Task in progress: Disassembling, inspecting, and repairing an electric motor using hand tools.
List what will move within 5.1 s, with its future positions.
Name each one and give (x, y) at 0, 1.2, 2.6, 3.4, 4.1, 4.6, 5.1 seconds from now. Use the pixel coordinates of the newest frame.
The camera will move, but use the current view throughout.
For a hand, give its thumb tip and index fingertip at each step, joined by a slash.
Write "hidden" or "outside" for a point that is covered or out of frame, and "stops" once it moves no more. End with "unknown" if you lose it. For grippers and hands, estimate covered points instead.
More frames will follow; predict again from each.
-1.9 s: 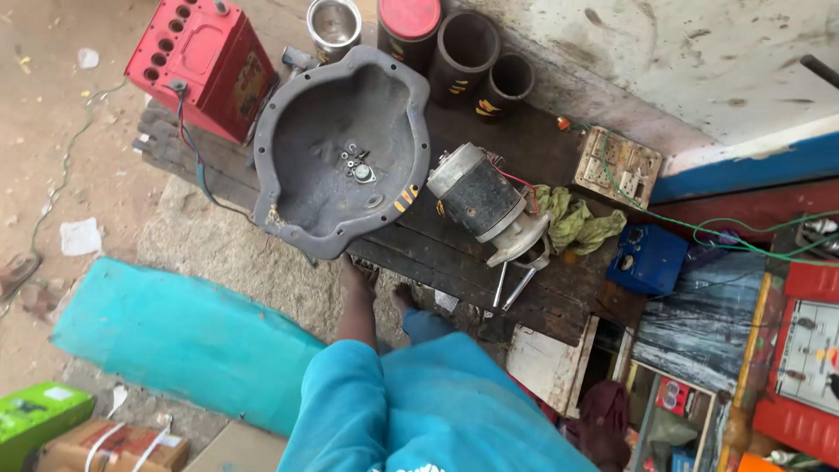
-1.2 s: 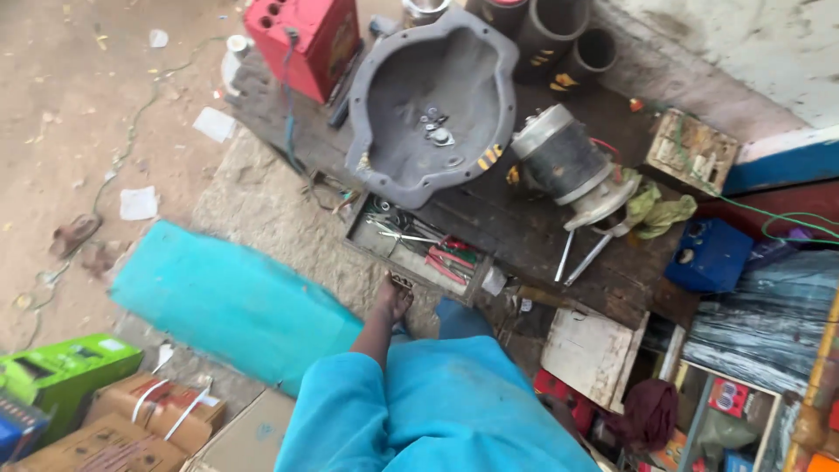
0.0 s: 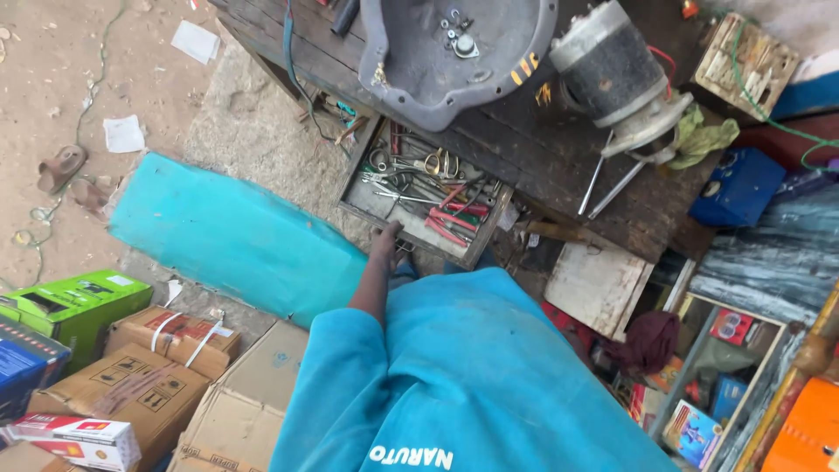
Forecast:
red-handled pliers: (444, 229) (444, 229) (444, 229) (444, 229) (444, 229) (444, 229) (428, 214)
small steel chisel: hidden hidden hidden hidden hidden (383, 240) (391, 225)
left hand: (398, 220)/(394, 220) (389, 258)/(388, 258) (376, 265)/(362, 267) (351, 303)/(353, 311) (390, 236)/(384, 244) (398, 235)/(383, 249) (401, 225)/(389, 229)
right hand: (554, 322)/(555, 324) (531, 344)/(529, 341) (436, 179)/(432, 162) (405, 141)/(403, 137) (409, 154)/(412, 148) (448, 202)/(454, 212) (468, 219)/(482, 227)

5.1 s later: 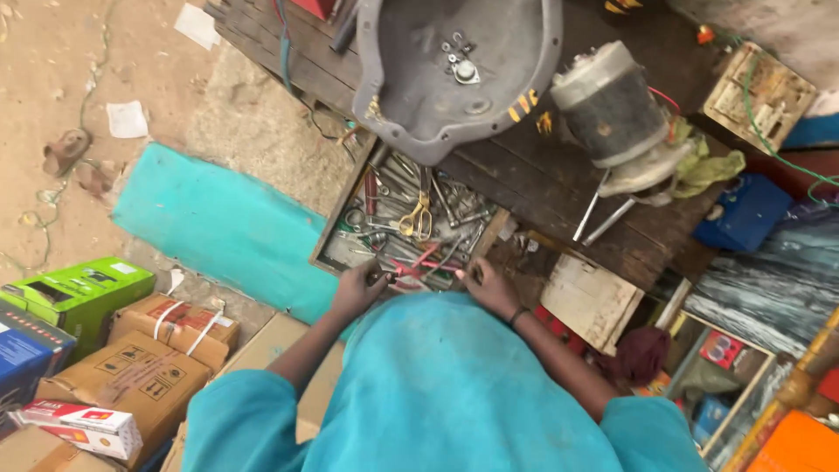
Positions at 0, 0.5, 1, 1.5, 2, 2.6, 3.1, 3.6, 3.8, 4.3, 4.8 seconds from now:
red-handled pliers: (418, 266) (434, 262) (485, 246) (565, 209) (636, 223) (662, 155) (656, 139) (648, 192) (663, 197) (661, 157) (675, 147)
black and silver starter motor: (619, 121) (619, 121) (619, 121) (619, 121) (619, 121) (619, 121) (619, 121) (637, 154) stops
round silver motor end cap: (591, 73) (591, 73) (591, 73) (591, 73) (591, 73) (591, 73) (591, 73) (614, 106) (612, 105) (609, 107) (613, 101)
small steel chisel: (380, 274) (430, 228) (490, 257) (636, 219) (596, 167) (676, 179) (691, 148) (677, 150) (679, 145) (669, 138) (667, 134)
left hand: (391, 276)/(379, 277) (429, 245)/(429, 252) (492, 253)/(475, 276) (694, 254)/(686, 239) (590, 164)/(594, 161) (671, 197)/(684, 164) (665, 193)/(701, 154) (684, 182)/(718, 151) (683, 181)/(717, 151) (668, 173)/(702, 142) (666, 176)/(696, 143)
right hand: (460, 274)/(474, 281) (468, 283)/(460, 278) (539, 270)/(528, 278) (644, 258)/(627, 243) (692, 269)/(719, 209) (711, 209)/(730, 163) (700, 182)/(722, 133) (699, 251)/(704, 190) (714, 257)/(726, 184) (717, 198)/(732, 182) (740, 185)/(740, 180)

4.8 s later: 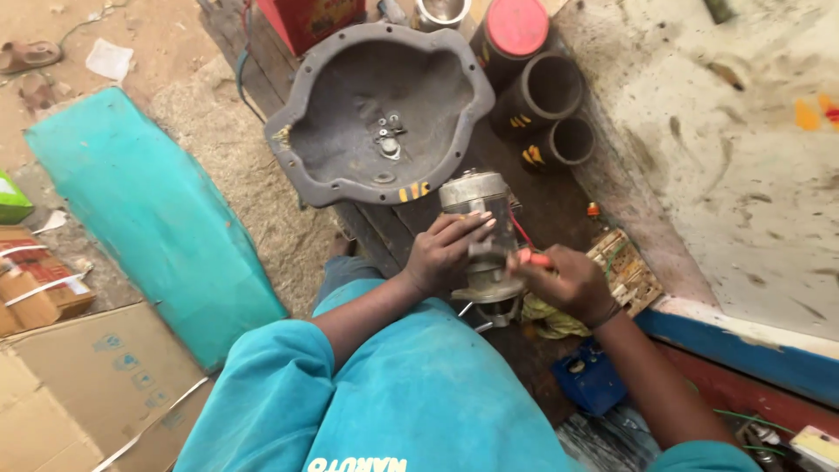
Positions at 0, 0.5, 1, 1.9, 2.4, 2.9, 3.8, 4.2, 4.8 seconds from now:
red-handled pliers: (522, 258) (527, 284) (531, 291) (537, 286) (551, 264) (565, 298) (545, 236) (537, 225) (537, 225)
black and silver starter motor: (482, 239) (483, 245) (487, 238) (491, 243) (499, 246) (505, 242) (485, 234) (485, 234) (475, 221)
round silver motor end cap: (473, 189) (475, 197) (483, 191) (483, 193) (490, 194) (500, 187) (480, 180) (480, 180) (467, 166)
small steel chisel: (477, 212) (483, 225) (491, 219) (491, 219) (497, 224) (506, 217) (411, 205) (434, 223) (427, 233)
left hand: (472, 249)/(491, 226) (482, 244)/(492, 221) (491, 243)/(502, 223) (491, 238)/(499, 220) (489, 237)/(502, 217) (504, 229)/(510, 212) (429, 201)/(430, 212) (464, 221)/(448, 227) (443, 228)/(433, 240)
right hand: (521, 280)/(516, 271) (524, 285)/(513, 285) (537, 268)/(546, 262) (537, 265)/(547, 261) (549, 250)/(565, 249) (551, 247)/(568, 240) (534, 256)/(547, 237) (529, 224)/(515, 231) (485, 219)/(521, 214)

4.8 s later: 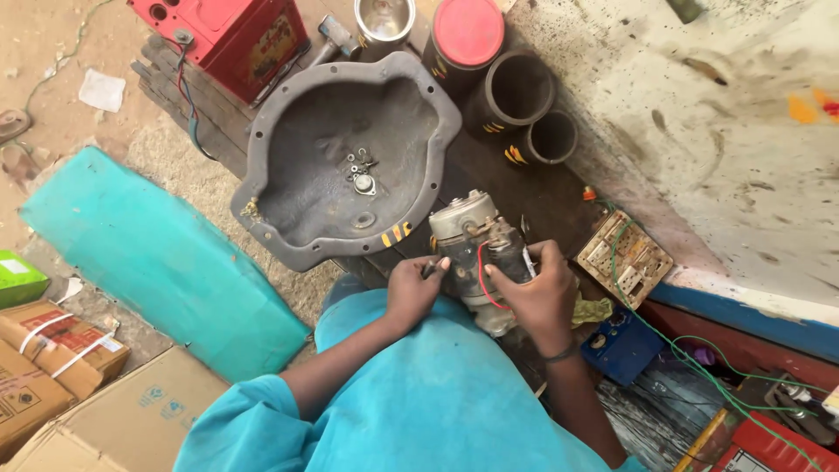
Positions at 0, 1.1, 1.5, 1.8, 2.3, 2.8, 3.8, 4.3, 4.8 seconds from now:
red-handled pliers: (545, 233) (545, 233) (545, 233) (545, 233) (545, 233) (545, 233) (533, 251) (557, 266) (532, 254)
round silver motor end cap: (463, 214) (491, 185) (489, 171) hidden hidden hidden hidden hidden hidden
small steel chisel: (431, 267) hidden hidden (534, 215) (529, 240) (518, 236) (518, 230) (523, 237) (519, 244)
left hand: (447, 262)/(438, 272) (549, 235)/(580, 207) (541, 220)/(564, 202) (525, 204)/(558, 190) (525, 228)/(528, 222) (509, 234)/(524, 229) (508, 233)/(522, 225) (511, 238)/(526, 231) (509, 239)/(522, 237)
right hand: (488, 267)/(525, 256) (544, 241)/(546, 228) (536, 235)/(539, 231) (531, 234)/(534, 229) (526, 240)/(527, 236) (533, 244)/(534, 238) (531, 278)/(549, 264) (541, 259)/(564, 259) (531, 241)/(544, 245)

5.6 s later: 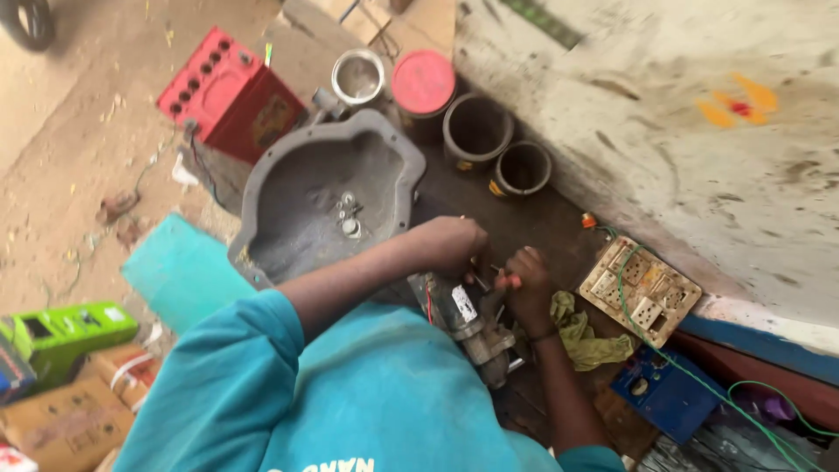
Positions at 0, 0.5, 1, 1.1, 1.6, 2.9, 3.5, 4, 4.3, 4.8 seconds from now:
red-handled pliers: (502, 288) (534, 296) (515, 293) (510, 290) (531, 302) (508, 283) (520, 250) (452, 252) hidden hidden
black and silver starter motor: (461, 311) (473, 308) (465, 313) (464, 313) (461, 311) (458, 316) (481, 291) (458, 289) (469, 294) (474, 302)
round silver motor end cap: hidden hidden hidden hidden hidden hidden (445, 230) (398, 250) (410, 257) (391, 262)
small steel chisel: (478, 279) (487, 274) (483, 273) (480, 272) (477, 270) (478, 281) (433, 222) (393, 280) hidden hidden
left hand: (468, 280)/(481, 275) (474, 274)/(488, 267) (465, 273)/(478, 268) (464, 274)/(474, 266) (464, 273)/(473, 264) (464, 275)/(471, 268) (450, 229)/(437, 216) (398, 273)/(409, 290) (411, 279)/(428, 282) (414, 275)/(436, 275)
right hand: (499, 272)/(513, 276) (509, 260)/(523, 275) (503, 276)/(515, 277) (499, 273)/(512, 274) (507, 259)/(522, 271) (502, 268)/(522, 277) (525, 272)/(532, 253) (424, 298)/(457, 267) (417, 308)/(439, 281) (401, 328)/(422, 296)

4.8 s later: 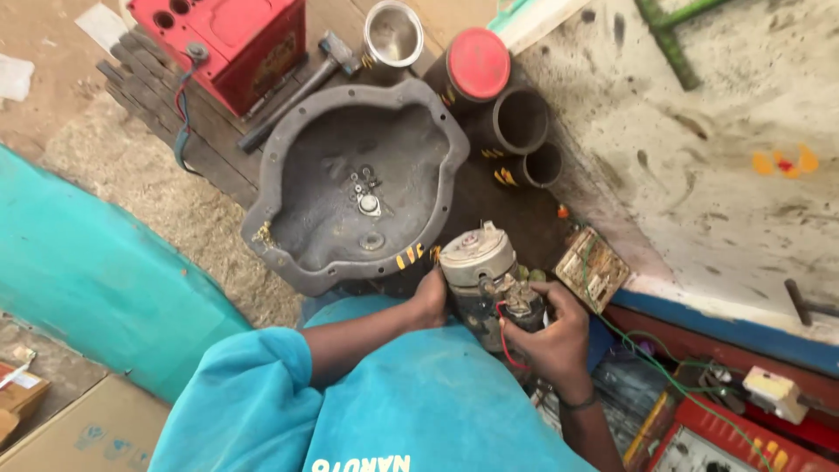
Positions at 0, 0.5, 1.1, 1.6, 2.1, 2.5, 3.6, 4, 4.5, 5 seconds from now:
black and silver starter motor: (490, 288) (497, 262) (489, 282) (505, 275) (496, 270) (496, 270) (496, 270) (496, 270) (516, 276) (534, 283)
round silver motor end cap: (475, 253) (507, 235) (521, 274) (569, 286) (650, 291) (640, 350) (361, 238) (362, 201) stops
small steel chisel: hidden hidden hidden hidden (509, 235) (437, 229) (301, 264) (413, 285) hidden hidden
left hand: (451, 261)/(468, 263) (461, 215)/(473, 227) (505, 225)/(520, 231) (535, 223)/(553, 232) (510, 192)/(538, 209) (462, 223)/(472, 240) (297, 259)/(304, 250) (416, 293)/(425, 275) (503, 321)/(506, 252) (519, 331)/(537, 256)
right hand: (505, 320)/(526, 290) (523, 308)/(556, 285) (493, 317)/(542, 291) (523, 316)/(616, 255) (645, 336)/(650, 269) (657, 391)/(629, 317) (357, 263)/(390, 219) (422, 307)/(428, 279) (539, 335)/(540, 333) (542, 327)/(541, 328)

